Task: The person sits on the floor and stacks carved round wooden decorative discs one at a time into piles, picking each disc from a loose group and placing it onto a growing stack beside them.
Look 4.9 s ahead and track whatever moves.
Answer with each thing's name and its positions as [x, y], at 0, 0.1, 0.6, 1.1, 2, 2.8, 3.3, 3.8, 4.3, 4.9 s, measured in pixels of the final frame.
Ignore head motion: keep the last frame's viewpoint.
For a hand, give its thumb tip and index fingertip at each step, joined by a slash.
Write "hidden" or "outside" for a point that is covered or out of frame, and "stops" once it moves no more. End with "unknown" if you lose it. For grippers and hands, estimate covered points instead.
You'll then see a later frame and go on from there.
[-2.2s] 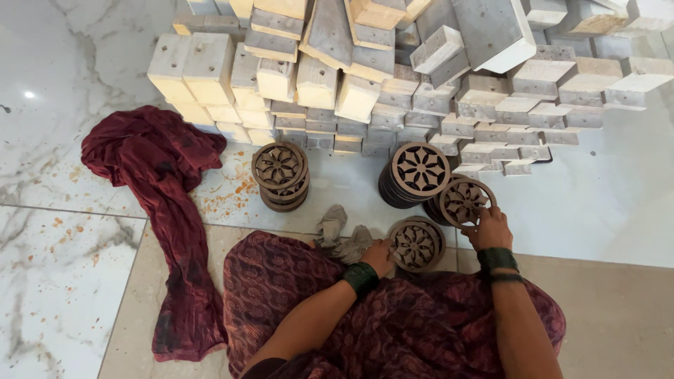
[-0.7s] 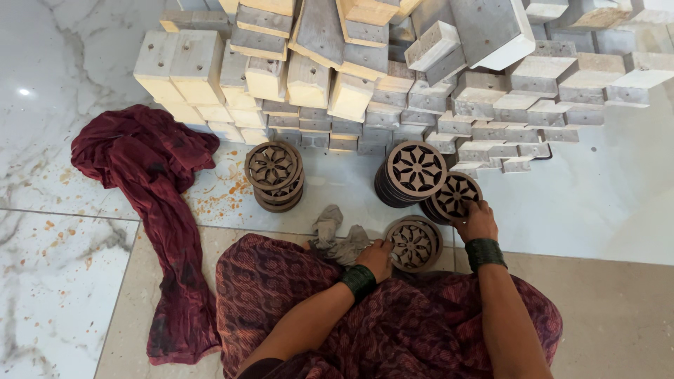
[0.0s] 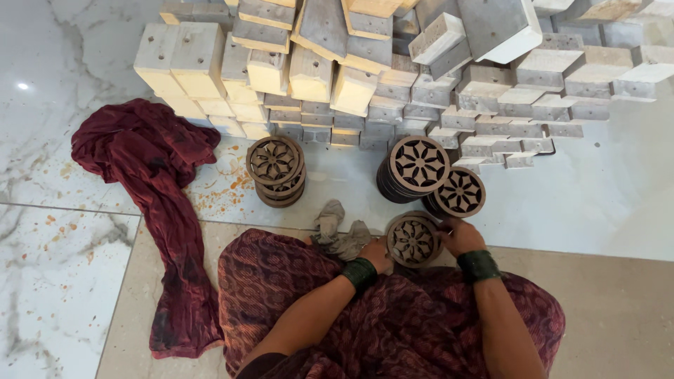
carved round wooden disc: [412, 240] [412, 240] [413, 238] [409, 239] [411, 233] [456, 213] [462, 192] stops
left hand: [392, 255]/[388, 234] [392, 255]/[388, 235] [397, 252]/[394, 234] [392, 243]/[383, 232] [393, 237]/[386, 236] [396, 244]/[394, 238] [395, 260]/[401, 246] [394, 261]/[401, 248] [394, 262]/[397, 253] [393, 263]/[395, 253]
right hand: [432, 230]/[438, 225] [429, 233]/[434, 227] [419, 242]/[424, 233] [418, 240]/[419, 230] [413, 265]/[427, 241] [447, 243]/[466, 224] [454, 220]/[475, 193] [456, 218]/[473, 192] [451, 216]/[473, 192] [449, 213]/[470, 193]

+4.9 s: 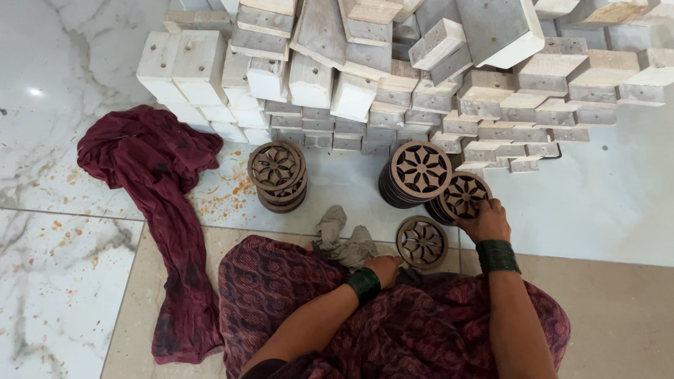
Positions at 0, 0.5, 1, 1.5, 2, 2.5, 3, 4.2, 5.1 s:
carved round wooden disc: [421, 242] [421, 242] [421, 242] [421, 242] [422, 243] [417, 244] [406, 243] [433, 243] [469, 198]
left hand: [397, 272]/[399, 261] [394, 272]/[397, 263] [392, 273]/[395, 263] [392, 274]/[396, 263] [396, 264]/[394, 244] [398, 264]/[394, 239] [391, 242]/[383, 234] [405, 243]/[393, 228] [401, 267]/[408, 256]
right hand: [454, 222]/[475, 202] [451, 221]/[476, 201] [448, 219]/[472, 199] [448, 220]/[472, 201] [427, 246]/[437, 236] [416, 254]/[424, 239] [417, 259]/[420, 244] [431, 273]/[441, 250] [461, 224]/[475, 200]

